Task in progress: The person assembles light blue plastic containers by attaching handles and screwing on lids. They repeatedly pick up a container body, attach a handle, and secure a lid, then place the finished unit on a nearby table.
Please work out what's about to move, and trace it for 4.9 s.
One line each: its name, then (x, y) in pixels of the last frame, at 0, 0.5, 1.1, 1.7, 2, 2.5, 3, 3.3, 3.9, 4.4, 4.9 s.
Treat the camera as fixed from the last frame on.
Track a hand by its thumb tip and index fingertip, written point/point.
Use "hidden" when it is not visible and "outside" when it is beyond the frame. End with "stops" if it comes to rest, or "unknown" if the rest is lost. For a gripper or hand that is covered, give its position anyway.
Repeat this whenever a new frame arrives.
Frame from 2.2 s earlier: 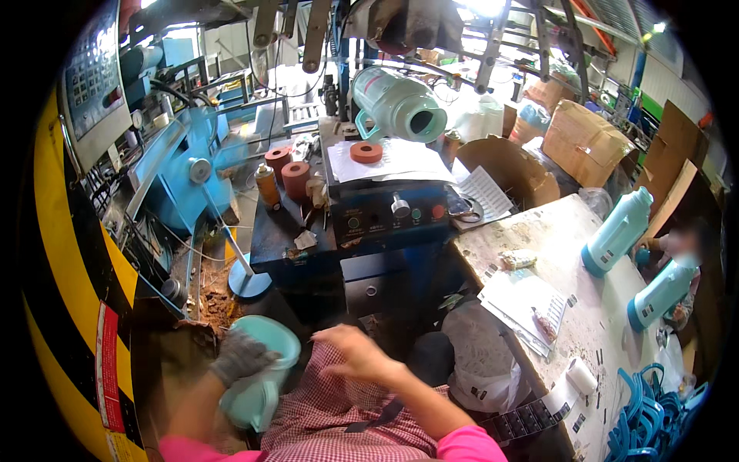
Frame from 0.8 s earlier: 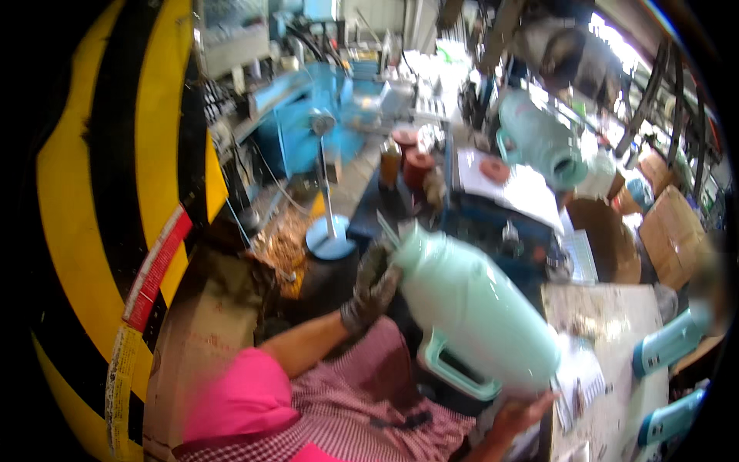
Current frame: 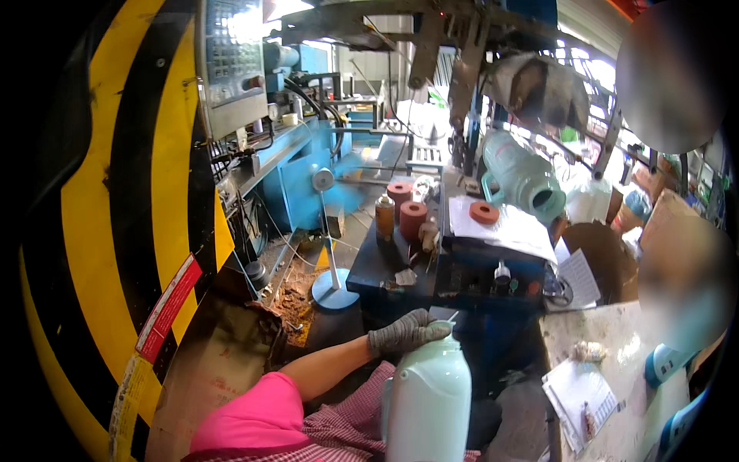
light blue plastic container body: (430, 407) (357, 311) (335, 348) (396, 366) (456, 404) (451, 430) (433, 408) (426, 416) (426, 416) (426, 416) (426, 405)
left hand: (445, 330)/(440, 342) (304, 234)/(305, 211) (327, 331)/(322, 300) (415, 391)/(421, 349) (448, 430)/(509, 384) (440, 450)/(474, 428) (486, 346)/(474, 350) (514, 376)/(531, 360) (563, 449)/(579, 433) (514, 349)/(520, 339) (436, 373)/(443, 358)
right hand: (428, 400)/(419, 396) (527, 417)/(523, 411) (509, 450)/(513, 451) (506, 437)/(509, 441) (497, 427)/(523, 412) outside/(476, 457) (585, 407)/(595, 401) (591, 437)/(593, 438) (597, 432)/(597, 435) (602, 421)/(605, 432) (450, 399)/(456, 413)

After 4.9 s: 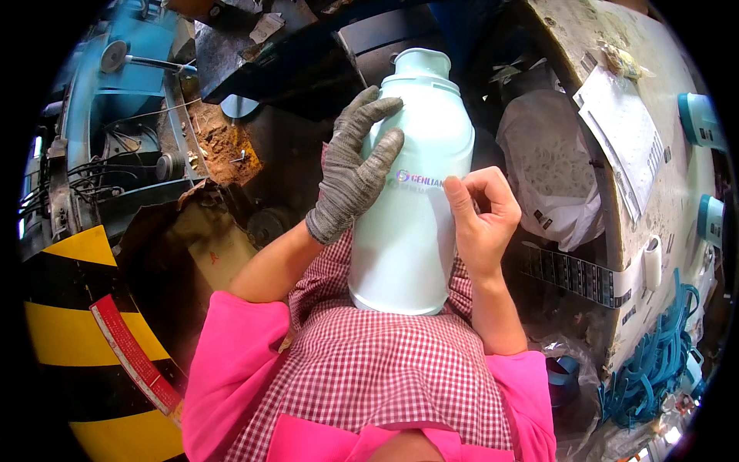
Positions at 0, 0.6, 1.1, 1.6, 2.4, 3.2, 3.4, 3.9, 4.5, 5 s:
light blue plastic container body: (410, 196) (412, 191) (412, 193) (391, 190) (408, 181) (412, 188) (444, 197) (603, 111) hidden hidden
light blue container body with pink print: hidden hidden hidden hidden hidden hidden hidden hidden (143, 236) (216, 173)
brand logo sticker: (420, 179) (422, 173) (436, 171) (372, 139) hidden hidden hidden hidden hidden hidden
small black label sticker: hidden hidden hidden hidden (486, 251) (419, 264) (412, 293) (486, 77) hidden hidden
left hand: (397, 136)/(395, 103) (396, 140)/(394, 102) (433, 171)/(412, 99) (437, 61)/(403, 59) (432, 51)/(433, 58) (441, 54)/(439, 65) (522, 92)/(495, 80) unknown
right hand: (443, 181)/(463, 196) (445, 174)/(466, 192) (539, 155)/(549, 175) (635, 244)/(637, 242) (480, 267)/(485, 265) (418, 260)/(453, 247) (545, 183)/(576, 160) (717, 223)/(717, 167) unknown

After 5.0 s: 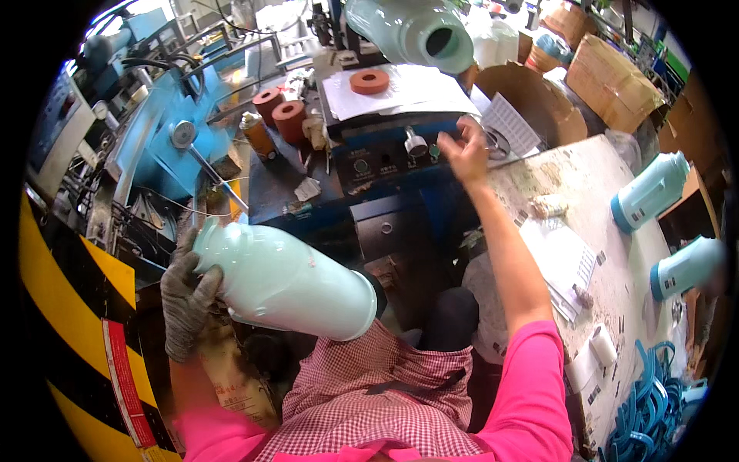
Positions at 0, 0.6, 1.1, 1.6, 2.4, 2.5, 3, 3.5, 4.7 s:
light blue container body with pink print: (286, 281) (312, 264) (425, 347) (433, 374) (410, 384) (414, 387) (409, 389) (416, 383) (368, 300)
teal U-shaped carry handle: hidden hidden (637, 445) hidden (442, 277) (429, 286) (434, 299) (462, 275) (402, 327)
left hand: (216, 272)/(209, 243) (199, 234)/(215, 216) (388, 363)/(379, 331) (376, 427)/(410, 403) (365, 360)/(353, 360) (373, 369)/(366, 368) (389, 368)/(391, 355) (389, 336)/(395, 323) (357, 181)/(372, 202)
right hand: (435, 140)/(459, 117) (516, 276)/(526, 269) (626, 448)/(622, 453) (659, 440)/(659, 445) (459, 358)/(457, 353) (466, 359)/(460, 353) (478, 369)/(470, 365) (504, 350)/(468, 346) outside

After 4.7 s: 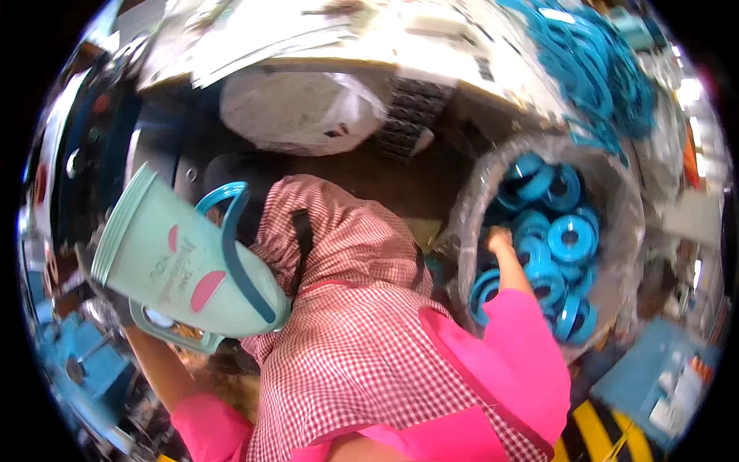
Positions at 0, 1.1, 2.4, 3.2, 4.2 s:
light blue container body with pink print: (185, 266) (157, 314) (186, 308) (242, 247) (235, 245)
teal U-shaped carry handle: (231, 237) (168, 294) (200, 273) (266, 219) (256, 212)
teal screw-on lid: hidden (104, 244) (121, 251) hidden hidden
left hand: (75, 249)/(95, 234) (108, 312)/(72, 245) (148, 264)/(98, 240) (160, 178)/(151, 167) (135, 181)/(138, 178)
right hand: (489, 239)/(492, 231) (94, 166)/(108, 197) (106, 236)/(116, 214) (149, 164)/(164, 165) (137, 176)/(152, 171)

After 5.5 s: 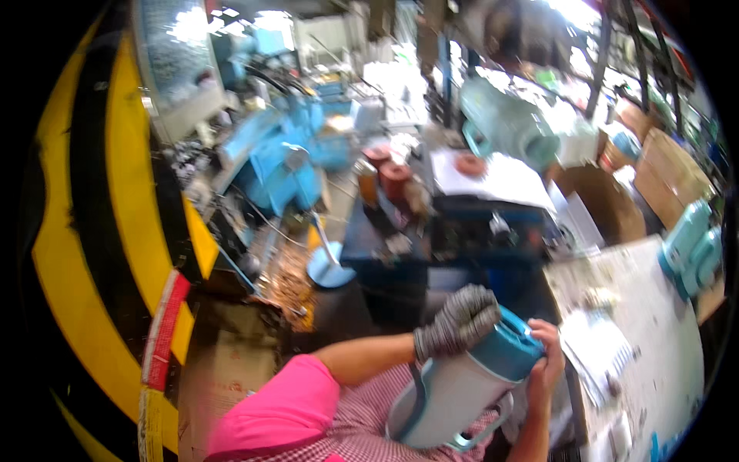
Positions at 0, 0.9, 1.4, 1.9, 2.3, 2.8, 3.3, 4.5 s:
light blue container body with pink print: (450, 393) (476, 405) (447, 388) (450, 393) (448, 394) (430, 386) (471, 404) (690, 355)
teal U-shaped carry handle: (416, 393) (412, 382) (406, 452) (435, 452) (441, 451) (429, 385) (466, 433) (691, 328)
teal screw-on lid: (506, 344) (538, 373) (471, 331) (484, 345) (500, 338) (522, 360) (541, 381) (641, 377)
left hand: (492, 315)/(492, 315) (533, 336)/(536, 336) (452, 363)/(474, 310) (473, 364)/(494, 322) (495, 345)/(504, 317) (475, 301)/(479, 296) (472, 343)/(469, 334) (395, 331)/(400, 328)
right hand: (528, 357)/(527, 340) (550, 392)/(554, 377) (505, 332)/(505, 324) (470, 366)/(505, 334) (495, 350)/(511, 328) (483, 301)/(479, 307) (585, 374)/(566, 395) (681, 377)/(684, 377)

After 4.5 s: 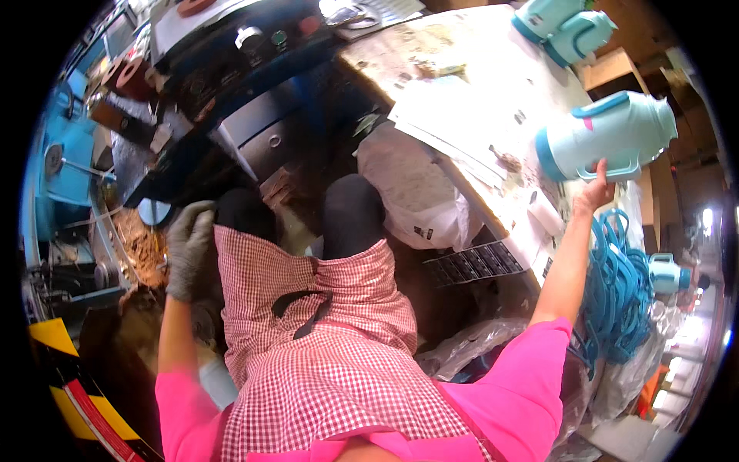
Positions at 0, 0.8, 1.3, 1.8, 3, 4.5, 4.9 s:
light blue container body with pink print: (608, 136) (618, 119) stops
light blue plastic container body: (217, 383) (232, 387) (224, 226) (259, 226) (293, 285) (145, 239) (263, 238)
teal screw-on lid: (547, 154) (575, 139) (589, 132) stops
translucent sealing ring: hidden hidden hidden hidden hidden (410, 199) (322, 200)
left hand: (210, 223)/(214, 215) (197, 363)/(200, 373) (186, 320)/(175, 316) (205, 303)/(135, 214) (171, 197)/(193, 189) (107, 294)/(85, 240) (262, 309)/(257, 214)
right hand: (603, 159)/(607, 160) (433, 108)/(426, 99) (308, 208)/(304, 202) (377, 227)/(375, 214) (307, 249)/(316, 223) (423, 191)/(415, 187) (344, 251)/(348, 231)

